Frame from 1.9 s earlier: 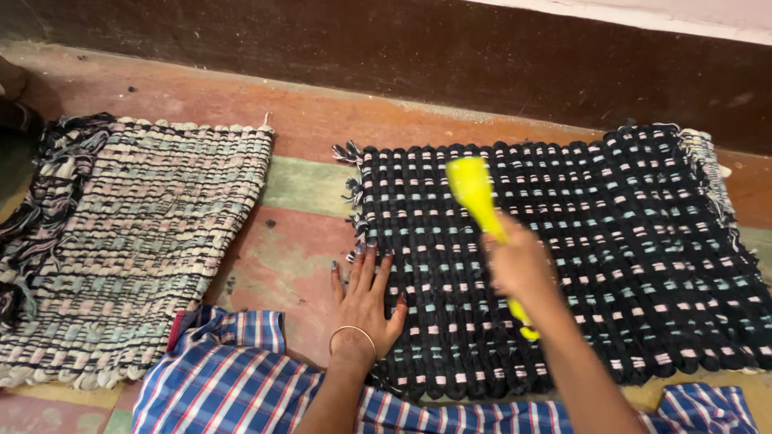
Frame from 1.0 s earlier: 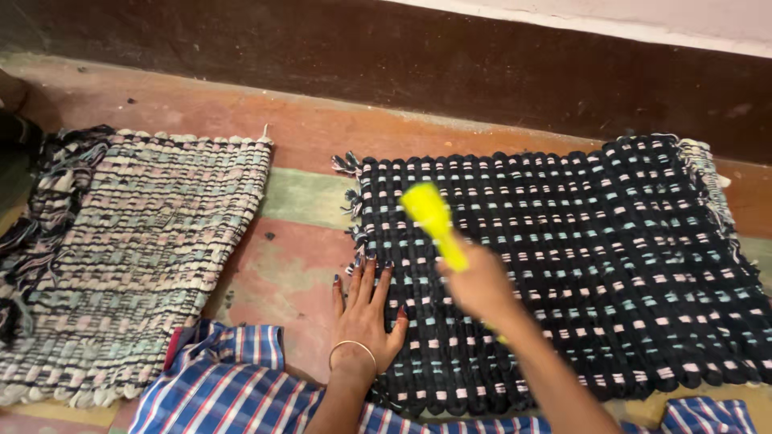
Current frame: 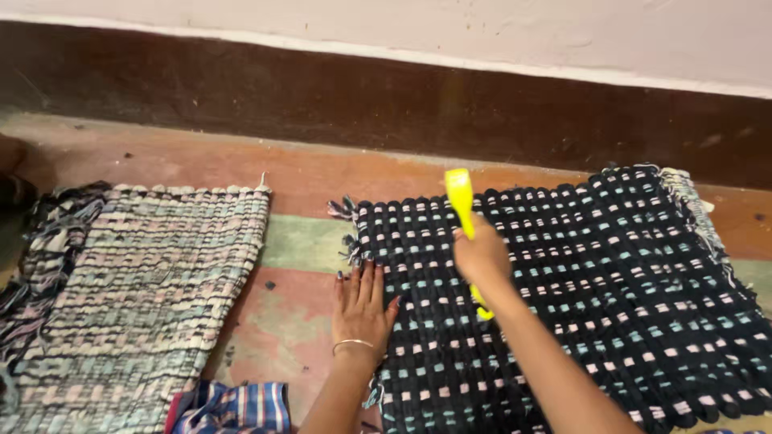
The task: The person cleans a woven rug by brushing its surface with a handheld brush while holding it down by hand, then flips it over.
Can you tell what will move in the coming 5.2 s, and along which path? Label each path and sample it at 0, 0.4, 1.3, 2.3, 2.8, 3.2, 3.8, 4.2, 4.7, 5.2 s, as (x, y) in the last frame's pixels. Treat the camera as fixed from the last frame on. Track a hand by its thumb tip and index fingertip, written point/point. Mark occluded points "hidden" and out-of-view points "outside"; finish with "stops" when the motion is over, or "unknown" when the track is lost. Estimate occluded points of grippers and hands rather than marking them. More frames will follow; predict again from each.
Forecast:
yellow handheld brush: (469, 234) (393, 252) (468, 280) (440, 254) (485, 249) (450, 258) (451, 281) (458, 300) (507, 288) (527, 283)
left hand: (397, 300)/(376, 266) (400, 302)/(380, 265) (397, 298)/(375, 264) (398, 298)/(374, 263) (397, 298)/(374, 264) (396, 298)/(374, 265) (400, 305)/(376, 269) (380, 323)/(364, 277) (380, 335)/(363, 287) (392, 385)/(374, 302)
right hand: (451, 235)/(457, 215) (388, 265)/(387, 240) (459, 291)/(460, 265) (432, 267)/(439, 237) (472, 249)/(472, 228) (444, 271)/(449, 240) (441, 295)/(439, 266) (441, 312)/(448, 282) (492, 285)/(501, 259) (519, 300)/(520, 273)

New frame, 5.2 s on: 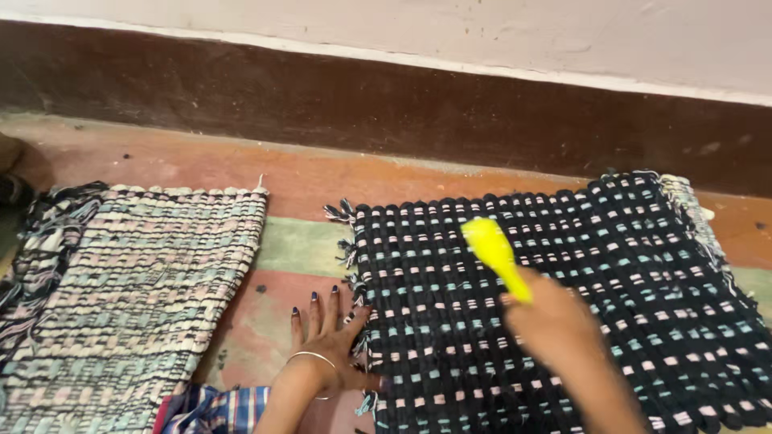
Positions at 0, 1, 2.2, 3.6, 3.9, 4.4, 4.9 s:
yellow handheld brush: (516, 287) (397, 341) (390, 325) (470, 292) (410, 324) (451, 316) (475, 312)
black checkered woven rug: (544, 307) (544, 278) stops
left hand: (380, 392)/(363, 307) (371, 357)/(333, 288) (374, 358)/(338, 289) (377, 363)/(345, 289) (374, 360)/(342, 287) stops
right hand: (507, 305)/(509, 277) (391, 355)/(385, 319) (394, 340)/(385, 303) (454, 298)/(461, 263) (402, 342)/(402, 300) (438, 322)/(440, 292) (461, 317)/(462, 286)

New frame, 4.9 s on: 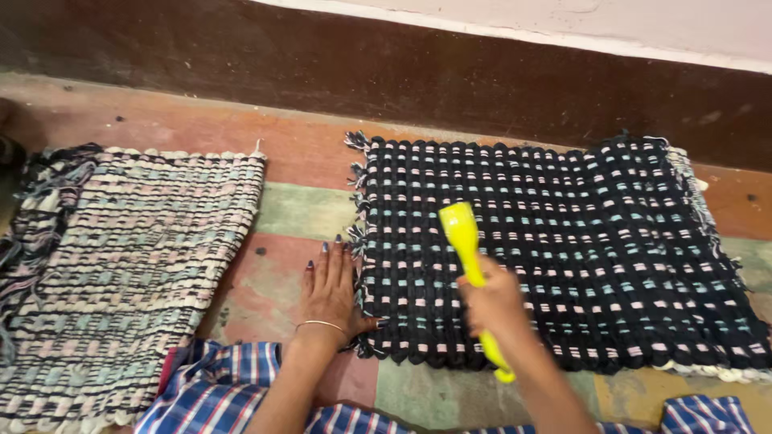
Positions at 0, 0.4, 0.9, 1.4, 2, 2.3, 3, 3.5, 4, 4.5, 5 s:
yellow handheld brush: (475, 277) (485, 262) (474, 273) (436, 297) (436, 291) (450, 284) (412, 278) (452, 237) (525, 264) (547, 239) (418, 252)
left hand: (379, 327)/(343, 249) (379, 324)/(345, 248) (380, 326)/(344, 248) (380, 324)/(339, 250) (378, 331)/(342, 249) (378, 328)/(346, 247) (380, 331)/(359, 257) (401, 338)/(377, 263) (408, 339)/(381, 265) (410, 320)/(383, 264) (406, 319)/(385, 261)
right hand: (462, 281)/(463, 252) (462, 270)/(465, 241) (458, 277)/(463, 246) (427, 309)/(423, 282) (424, 305)/(427, 275) (432, 296)/(447, 261) (407, 296)/(402, 259) (442, 244)/(442, 231) (517, 266)/(516, 247) (526, 241)/(530, 219) (409, 259)/(406, 236)

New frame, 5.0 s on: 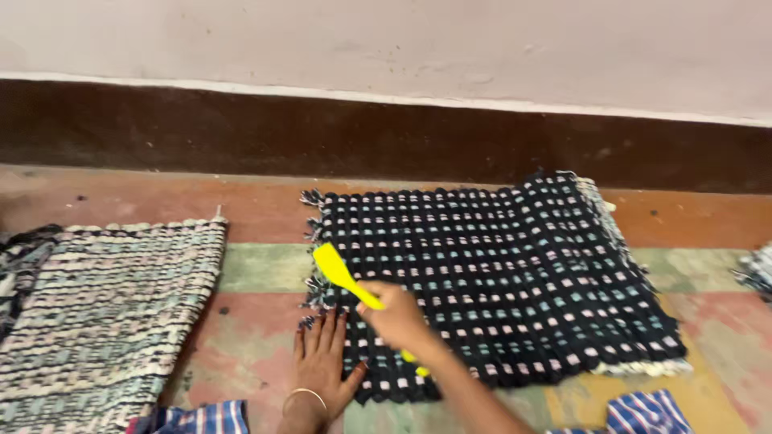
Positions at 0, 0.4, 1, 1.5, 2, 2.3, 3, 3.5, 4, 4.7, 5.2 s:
yellow handheld brush: (368, 300) (452, 311) (454, 331) (467, 339) (455, 353) (415, 393) (409, 350) (463, 354) (527, 307) (438, 322) (459, 318)
black checkered woven rug: (478, 280) (479, 282) (483, 275) (475, 283) (484, 280) (481, 278) (486, 283) (485, 284) (490, 285) (401, 294) (383, 302)
left hand: (363, 367)/(340, 311) (369, 361)/(345, 306) (371, 371)/(342, 322) (381, 409)/(337, 327) (377, 402)/(336, 323) (373, 404)/(339, 328) (371, 403)/(313, 314) (384, 387)/(359, 322) (394, 368)/(378, 313) (289, 360)/(264, 304) (342, 316)/(315, 274)
right hand: (359, 308)/(357, 286) (441, 316)/(448, 296) (444, 336)/(443, 314) (451, 341)/(456, 313) (440, 359)/(444, 325) (407, 409)/(397, 370) (399, 353)/(399, 323) (456, 366)/(444, 333) (517, 315)/(515, 284) (431, 336)/(425, 305) (448, 324)/(440, 300)

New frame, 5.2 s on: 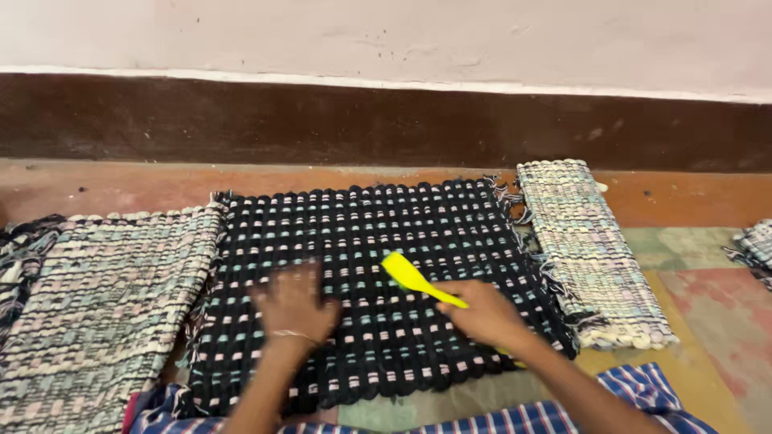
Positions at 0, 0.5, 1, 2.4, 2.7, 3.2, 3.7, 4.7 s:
yellow handheld brush: (446, 299) (450, 292) (482, 265) (447, 299) (530, 262) (485, 292) (424, 300) (532, 245)
left hand: (334, 301)/(307, 261) (388, 315)/(369, 281) (387, 315)/(369, 283) (389, 315)/(368, 282) (394, 317)/(369, 283) (400, 326)/(355, 280) stops
right hand: (436, 305)/(428, 282) (434, 296)/(428, 267) (471, 270)/(467, 255) (453, 308)/(440, 290) (524, 272)/(522, 253) (491, 303)/(476, 292) (427, 310)/(415, 296) (518, 247)/(527, 227)

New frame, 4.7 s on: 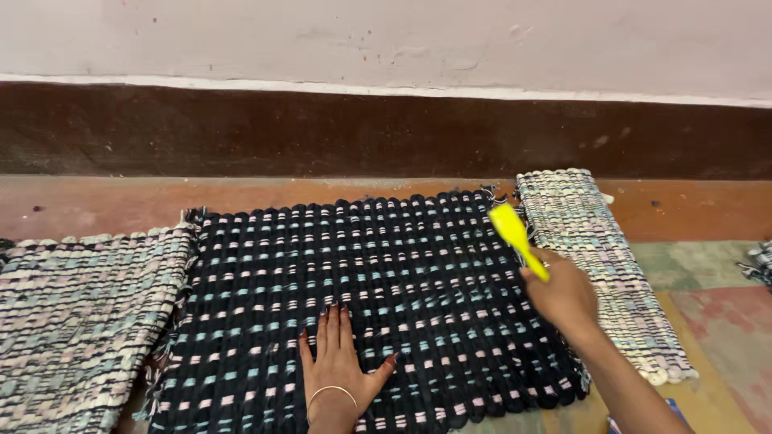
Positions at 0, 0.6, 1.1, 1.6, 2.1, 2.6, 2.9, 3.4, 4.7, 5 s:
yellow handheld brush: (537, 266) (438, 262) (381, 254) (490, 224) (417, 224) (387, 277) (538, 251) (501, 293) (502, 294) (473, 313)
black checkered woven rug: (359, 310) (357, 304) (350, 306) (350, 300) (351, 297) (357, 298) (364, 306) (362, 304) (355, 297) (355, 299)
left hand: (395, 355)/(339, 311) (395, 356)/(334, 308) (378, 317)/(328, 276) (380, 315)/(329, 279) (382, 314)/(331, 281) (386, 318)/(355, 270) (375, 336)/(370, 308) (405, 404)/(368, 334) (399, 397)/(343, 327) (400, 412)/(344, 327)
right hand: (522, 269)/(531, 247) (446, 282)/(437, 261) (377, 265)/(368, 247) (474, 230)/(479, 216) (408, 237)/(410, 223) (382, 289)/(382, 263) (513, 259)/(522, 249) (500, 300)/(495, 285) (502, 302)/(503, 290) (465, 327)/(465, 308)

